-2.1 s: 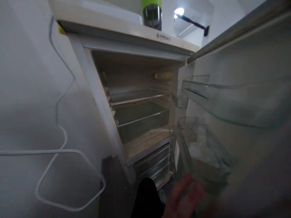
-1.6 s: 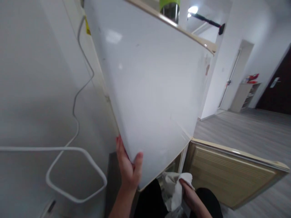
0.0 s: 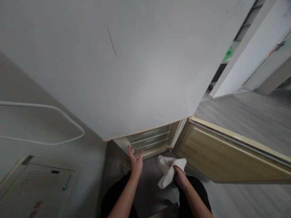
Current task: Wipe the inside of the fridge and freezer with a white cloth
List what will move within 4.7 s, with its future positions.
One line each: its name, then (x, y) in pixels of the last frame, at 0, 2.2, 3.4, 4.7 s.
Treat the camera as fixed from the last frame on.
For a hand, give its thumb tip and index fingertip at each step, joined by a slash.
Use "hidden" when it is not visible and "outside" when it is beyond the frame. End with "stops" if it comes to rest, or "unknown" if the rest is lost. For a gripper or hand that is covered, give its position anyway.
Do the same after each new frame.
white cloth: (169, 169) (175, 148) (159, 138) (150, 145)
white freezer drawer: (149, 134) (156, 147) (154, 146) (159, 147)
left hand: (141, 148)/(130, 144) (147, 166)/(145, 160) (145, 164)/(143, 160) (190, 204)/(191, 173)
right hand: (172, 166)/(170, 164) (173, 138)/(170, 139) (156, 139)/(160, 127) (137, 158)/(138, 138)

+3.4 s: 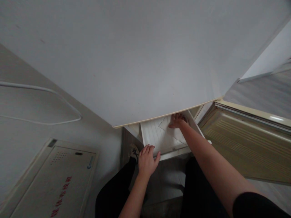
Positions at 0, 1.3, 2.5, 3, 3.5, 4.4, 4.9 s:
white cloth: (173, 125) (163, 133) hidden (164, 133) (163, 133) (173, 127) (154, 129)
white freezer drawer: (168, 134) (174, 135) (174, 135) (174, 135) (174, 135) (171, 137) (174, 135)
left hand: (160, 153)/(157, 148) outside/(263, 191) unknown
right hand: (170, 127)/(174, 114) (150, 145)/(150, 125) unknown

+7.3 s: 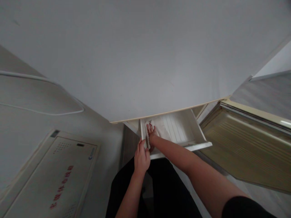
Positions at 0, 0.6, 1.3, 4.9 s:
white cloth: hidden (174, 129) (161, 139) (188, 137)

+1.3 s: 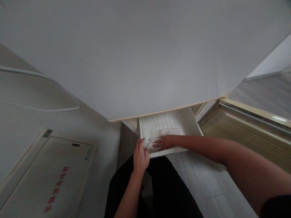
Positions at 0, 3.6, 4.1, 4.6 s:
white cloth: (160, 137) (187, 134) (191, 120) (190, 117)
right hand: (164, 148)/(159, 151) (189, 133)/(192, 137) (188, 120)/(189, 113) (192, 123)/(194, 118)

